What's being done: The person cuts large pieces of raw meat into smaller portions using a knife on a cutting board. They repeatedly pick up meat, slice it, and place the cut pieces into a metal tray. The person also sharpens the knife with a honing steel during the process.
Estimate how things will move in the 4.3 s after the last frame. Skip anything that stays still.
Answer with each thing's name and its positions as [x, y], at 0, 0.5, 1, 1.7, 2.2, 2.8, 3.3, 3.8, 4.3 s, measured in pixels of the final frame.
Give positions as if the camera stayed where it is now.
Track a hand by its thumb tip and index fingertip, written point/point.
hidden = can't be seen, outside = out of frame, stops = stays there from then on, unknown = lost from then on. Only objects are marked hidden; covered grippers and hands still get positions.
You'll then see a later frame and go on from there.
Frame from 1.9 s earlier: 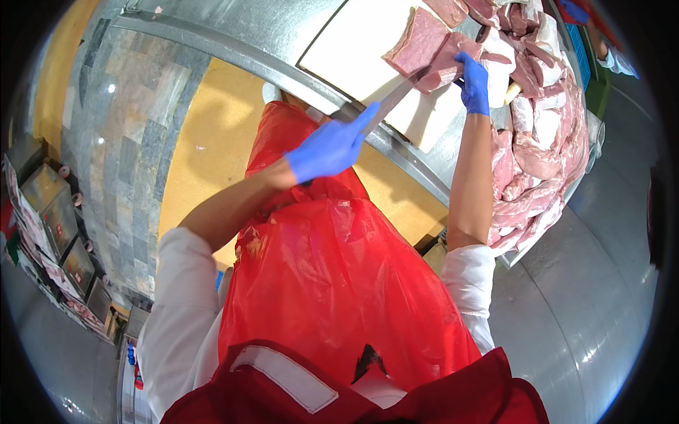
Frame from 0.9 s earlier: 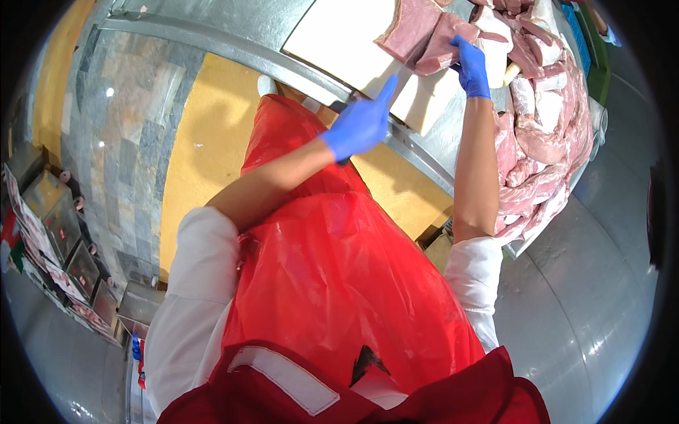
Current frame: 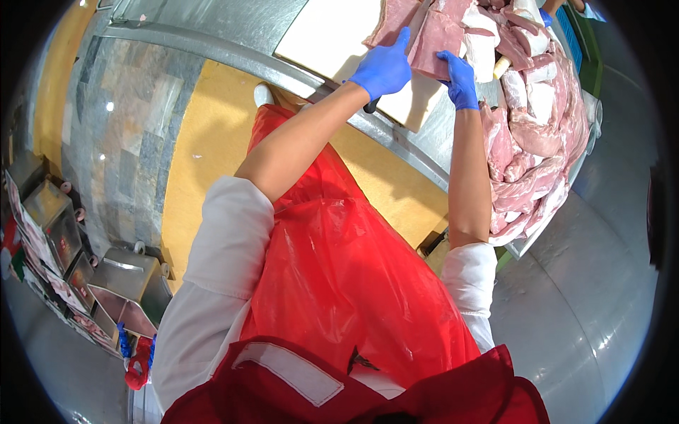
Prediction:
large kitchen knife with black handle: [410, 40] [392, 98] [280, 130] [167, 82] [128, 103] [152, 38] [233, 14] [254, 40] [233, 39]
broad butterflied pork slab: [422, 32] [420, 40] [419, 39] outside hidden hidden hidden hidden hidden
left hand: [402, 60]/[401, 30] [378, 129]/[383, 92] [262, 155]/[269, 117] [165, 113]/[161, 85] [131, 126]/[123, 107] [153, 48]/[155, 42] [215, 47]/[214, 22] [228, 82]/[228, 56] [212, 79]/[212, 56]
right hand: [437, 52]/[439, 55] [441, 55]/[442, 57] [444, 59]/[441, 56] outside [85, 18]/[86, 18] [324, 73]/[322, 68] [425, 58]/[434, 62] [447, 3]/[480, 13] [467, 53]/[486, 37]

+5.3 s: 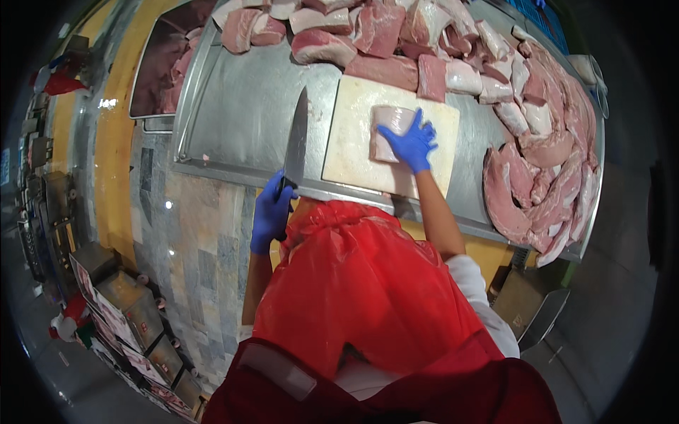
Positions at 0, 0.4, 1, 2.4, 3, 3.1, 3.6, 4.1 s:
large kitchen knife with black handle: [294, 159] [346, 132] [356, 137] [371, 152] [375, 180] [376, 192] [384, 193] [390, 190]
pork loin chunk with white fat cap: [393, 134] [386, 134] hidden [389, 138] [389, 144] stops
left hand: [289, 187]/[287, 171] [337, 165]/[337, 154] [351, 155]/[345, 151] [373, 169]/[367, 169] [379, 191]/[374, 188] [377, 205]/[373, 199] [384, 210]/[378, 204] [392, 203]/[386, 199]
right hand: [384, 128]/[420, 112] [381, 133]/[399, 106] unknown

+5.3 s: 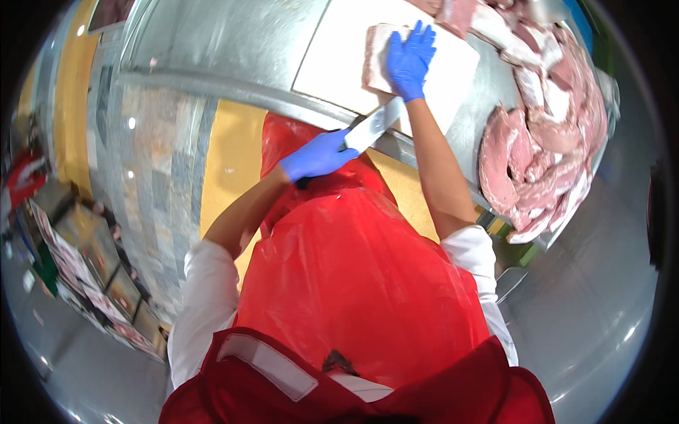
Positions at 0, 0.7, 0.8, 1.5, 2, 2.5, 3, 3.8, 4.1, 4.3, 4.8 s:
large kitchen knife with black handle: [364, 135] [263, 110] [261, 110] [261, 85] [391, 72] [399, 80] [249, 43] [170, 87] [164, 103] [168, 106] [207, 31]
pork loin chunk with white fat cap: [388, 58] [388, 62] [389, 61] [417, 65] [418, 61] [418, 62] [428, 59] hidden hidden hidden hidden
left hand: [357, 150]/[359, 139] [247, 149]/[245, 147] [245, 148]/[245, 146] [257, 117]/[255, 114] [384, 97]/[378, 64] [390, 110]/[385, 76] [248, 71]/[249, 58] [176, 105]/[177, 92] [174, 123]/[170, 111] [177, 125]/[174, 110] [203, 59]/[207, 50]
right hand: [390, 37]/[421, 24] [400, 59]/[423, 37] [406, 59]/[427, 39] [457, 69]/[451, 67] [451, 66]/[456, 66] [461, 72]/[459, 71] [477, 68]/[475, 64] unknown

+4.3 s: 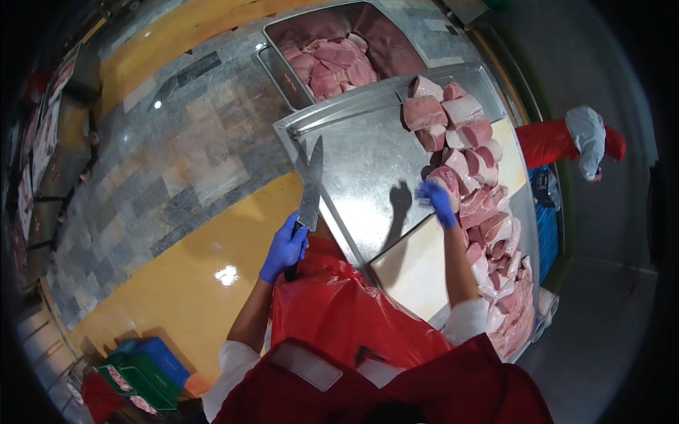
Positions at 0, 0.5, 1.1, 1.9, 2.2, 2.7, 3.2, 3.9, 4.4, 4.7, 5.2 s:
large kitchen knife with black handle: [309, 207] [377, 199] [384, 222] [370, 227] [387, 248] [426, 263] [414, 265] [425, 271] [421, 276] [398, 291] [396, 299]
small pink pork loin chunk: [472, 263] [472, 263] [468, 254] [425, 277] [428, 272] [426, 277] [425, 280] [431, 277] [428, 278] [420, 279] [414, 281]
left hand: [307, 227]/[306, 211] [364, 215]/[366, 209] [371, 236]/[372, 232] [358, 243]/[359, 237] [375, 257]/[378, 247] [415, 264]/[425, 254] [408, 265]/[419, 258] [418, 272]/[427, 264] [413, 283]/[424, 270] [390, 298]/[401, 282] [387, 307]/[397, 288]
right hand: [431, 190]/[426, 186] [425, 299]/[424, 294] [458, 251]/[473, 256] [432, 295]/[443, 298] [425, 269]/[450, 270] [434, 272]/[451, 272] stops

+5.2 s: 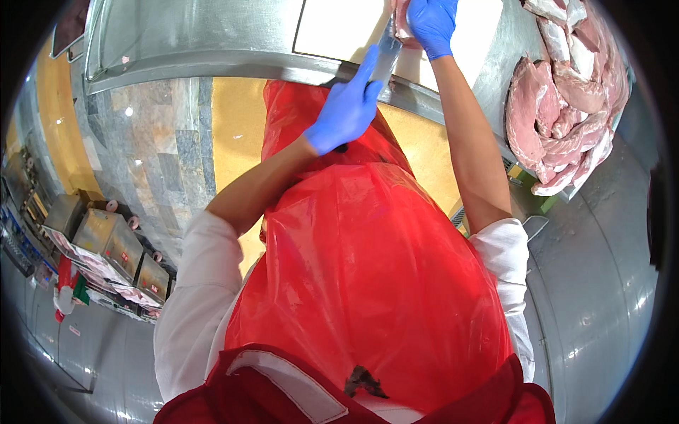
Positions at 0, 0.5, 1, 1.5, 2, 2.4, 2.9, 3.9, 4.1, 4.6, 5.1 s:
large kitchen knife with black handle: [383, 64] [396, 66] [404, 80] [409, 82] [348, 127] [265, 89] [363, 46] [284, 75] [226, 85] [185, 76] [173, 87]
small pink pork loin chunk: [410, 18] [404, 19] [402, 20] [401, 17] [411, 4] [410, 2] [428, 10] [425, 13] [463, 8] hidden hidden
left hand: [378, 86]/[370, 47] [393, 87]/[383, 50] [398, 101]/[392, 64] [403, 104]/[398, 68] [329, 139]/[342, 102] [250, 140]/[246, 96] [342, 86]/[340, 39] [277, 119]/[265, 74] [233, 122]/[214, 85] [197, 120]/[181, 93] [182, 118]/[167, 97]
right hand: outside outside outside outside outside [413, 0]/outside [462, 15]/[455, 12] [466, 25]/[460, 21] [488, 18]/[479, 5] unknown

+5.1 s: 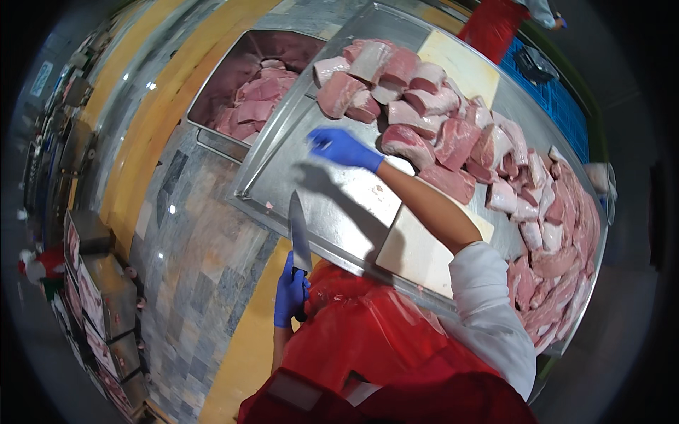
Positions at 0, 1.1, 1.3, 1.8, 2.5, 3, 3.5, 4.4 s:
large kitchen knife with black handle: [301, 250] [274, 240] [291, 239] [312, 243] [345, 231] [410, 236] [407, 245] [415, 248]
flat pork loin chunk with pale side: [337, 94] [359, 141] [386, 193] [369, 187] [436, 248] [431, 246] [427, 253] [432, 251]
left hand: [300, 273]/[293, 253] [278, 264]/[267, 245] [290, 263]/[282, 242] [304, 268]/[300, 244] [336, 252]/[337, 229] [399, 249]/[394, 244] [395, 256]/[388, 251] [405, 259]/[400, 257]
right hand: [314, 154]/[311, 140] [372, 135]/[372, 132] [391, 207]/[398, 197] [366, 193]/[371, 171] [468, 263]/[478, 257] [435, 243]/[452, 231] stops

